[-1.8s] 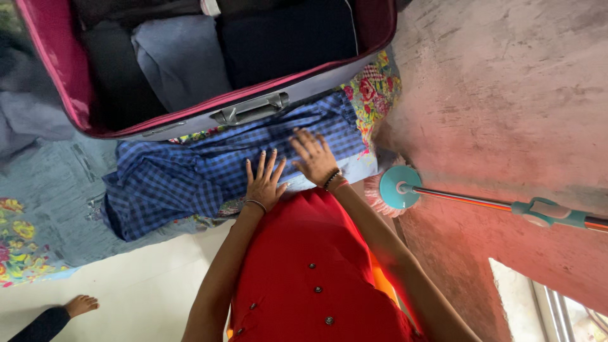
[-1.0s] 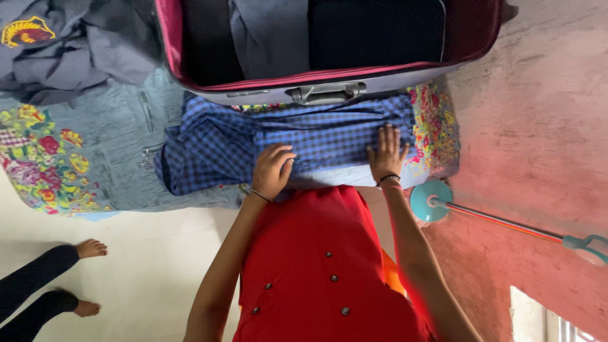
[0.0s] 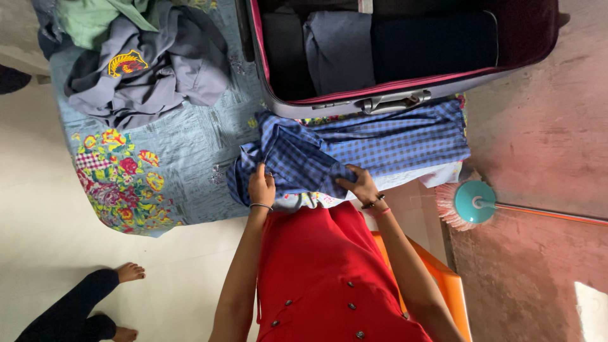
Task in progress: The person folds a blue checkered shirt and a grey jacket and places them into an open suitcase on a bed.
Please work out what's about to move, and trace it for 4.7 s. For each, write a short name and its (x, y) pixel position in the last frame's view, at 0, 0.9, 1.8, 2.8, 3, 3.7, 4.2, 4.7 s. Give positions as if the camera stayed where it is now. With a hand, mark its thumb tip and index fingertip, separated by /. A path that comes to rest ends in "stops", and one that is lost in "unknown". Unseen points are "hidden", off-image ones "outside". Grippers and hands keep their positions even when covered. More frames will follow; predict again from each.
blue checkered shirt: (342, 150) (348, 153) (360, 149) (351, 151) stops
left hand: (269, 173)/(264, 162) (271, 169)/(265, 154) (271, 170)/(263, 158) (301, 180)/(303, 174) (315, 181)/(315, 174) (341, 143)/(324, 139) (325, 138)/(321, 123) (312, 160)/(298, 143)
right hand: (337, 181)/(338, 170) (407, 170)/(407, 160) (480, 141)/(478, 136) (458, 138)/(455, 133) (445, 144)/(444, 139) (451, 141)/(453, 134) (458, 138)/(469, 126) (412, 150)/(418, 129)

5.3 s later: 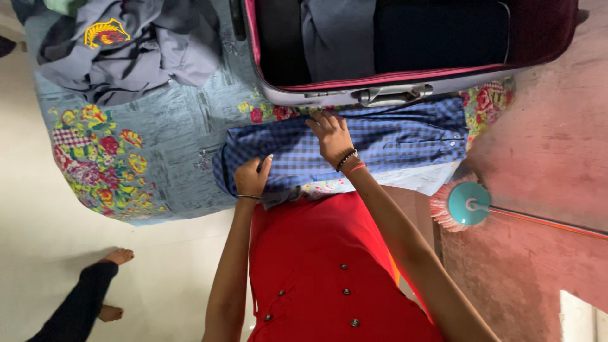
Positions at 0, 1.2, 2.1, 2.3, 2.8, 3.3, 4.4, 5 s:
blue checkered shirt: (342, 143) (333, 143) (332, 147) (331, 147) (335, 149) (352, 142) (359, 143) (360, 142)
left hand: (272, 158)/(259, 171) (245, 142)/(239, 136) (222, 171)/(206, 164) (214, 166)/(203, 160) (274, 174)/(279, 159) (320, 155)/(315, 127) (435, 152)/(435, 144) (455, 125)/(440, 128)
right hand: (321, 135)/(310, 121) (273, 187)/(264, 165) (263, 201)/(253, 173) (262, 205)/(252, 177) (283, 195)/(280, 174) (357, 174)/(367, 151) (457, 150)/(487, 144) (452, 146)/(471, 138)

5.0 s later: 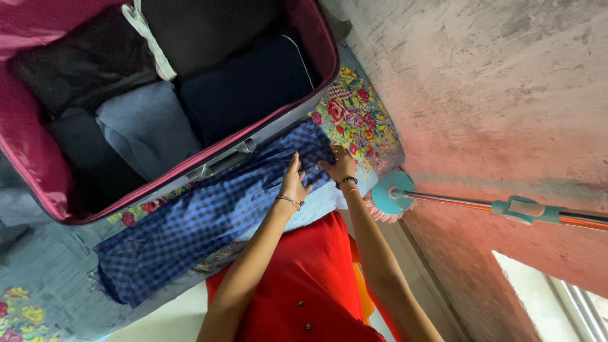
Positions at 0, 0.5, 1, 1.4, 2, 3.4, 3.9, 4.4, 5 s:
blue checkered shirt: (220, 209) (217, 210) (218, 212) (216, 220) (199, 234) (155, 257) (149, 259) (157, 252) (205, 231)
left hand: (294, 155)/(295, 154) (283, 157)/(287, 153) (262, 171)/(265, 165) (220, 214)/(227, 200) (226, 198)/(242, 186) (135, 279)/(129, 273) (111, 289)/(100, 285) (110, 283)/(100, 284) (154, 263)/(149, 259)
right hand: (318, 162)/(333, 146) (314, 154)/(321, 151) (312, 158)/(322, 149) (312, 168)/(316, 162) (256, 221)/(257, 206) (197, 268)/(197, 241) (219, 231)/(222, 211) (215, 211)/(219, 203) (268, 202)/(267, 188)

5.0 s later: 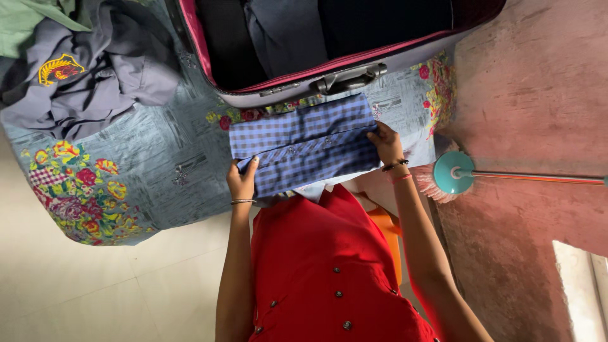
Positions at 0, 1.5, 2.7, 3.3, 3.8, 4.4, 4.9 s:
blue checkered shirt: (304, 145) (325, 143) (323, 143) (305, 146) (286, 148) (278, 151) (271, 148)
left hand: (254, 160)/(247, 158) (306, 148)/(291, 131) (322, 136)/(330, 130) (321, 138)/(331, 132) (270, 152)/(270, 147) (249, 154)/(242, 149) (252, 157)/(243, 147)
right hand: (367, 135)/(369, 122) (370, 137)/(374, 113) (380, 131)/(376, 128) (342, 145)/(341, 127) (281, 165)/(275, 147) (307, 144)/(307, 140) (289, 145)/(287, 137)

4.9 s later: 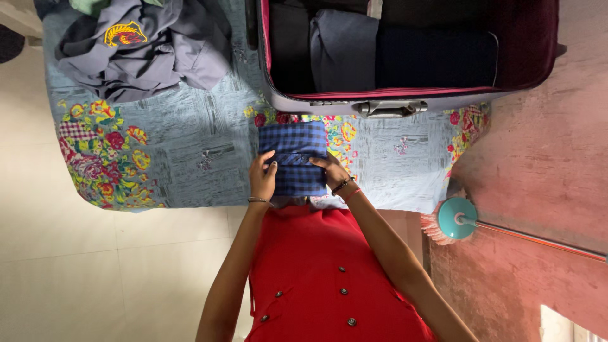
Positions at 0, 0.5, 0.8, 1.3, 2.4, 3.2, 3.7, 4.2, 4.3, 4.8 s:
blue checkered shirt: (294, 159) (284, 146) (310, 153) (310, 159) (309, 156) (307, 155) (330, 159) (333, 50) (328, 27) outside
left hand: (274, 163)/(267, 151) (260, 160)/(278, 152) (263, 160)/(274, 154) (291, 186)/(287, 183) (281, 154)/(273, 144) (281, 147)/(278, 150) (293, 163)/(288, 143) (292, 49)/(284, 44) (289, 22)/(278, 23) outside
right hand: (312, 160)/(311, 151) (298, 179)/(306, 153) (310, 178)/(306, 163) (319, 191)/(322, 185) (337, 158)/(348, 155) (333, 152)/(331, 154) (363, 161)/(363, 146) (372, 44)/(369, 34) (363, 19)/(360, 10) outside

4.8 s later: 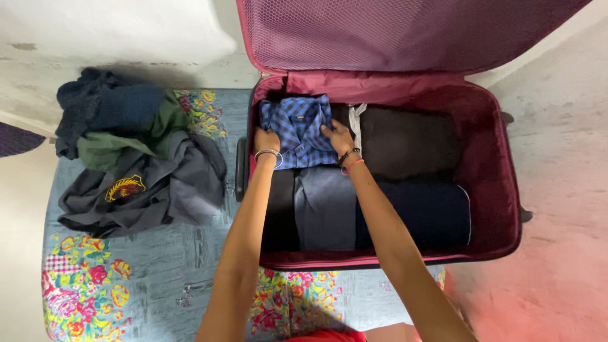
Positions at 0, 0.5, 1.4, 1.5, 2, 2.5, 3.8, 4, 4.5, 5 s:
grey jacket with yellow emblem: (147, 190) (147, 190) (147, 190) (147, 190) (147, 190) (147, 190) (147, 190) (147, 190) (139, 194) (137, 201)
left hand: (270, 128)/(263, 130) (281, 123)/(268, 105) (304, 131)/(290, 108) (304, 135)/(291, 112) (315, 197)/(310, 165) (231, 285)/(216, 252) (81, 250)/(48, 200) (86, 234)/(60, 194) (74, 225)/(67, 201) (58, 239)/(47, 215)
right hand: (322, 127)/(322, 122) (324, 122)/(333, 113) (305, 132)/(312, 111) (306, 135)/(312, 114) (316, 196)/(316, 163) (232, 277)/(225, 244) (108, 255)/(98, 212) (125, 245)/(118, 194) (167, 211)/(155, 190) (141, 211)/(160, 181)

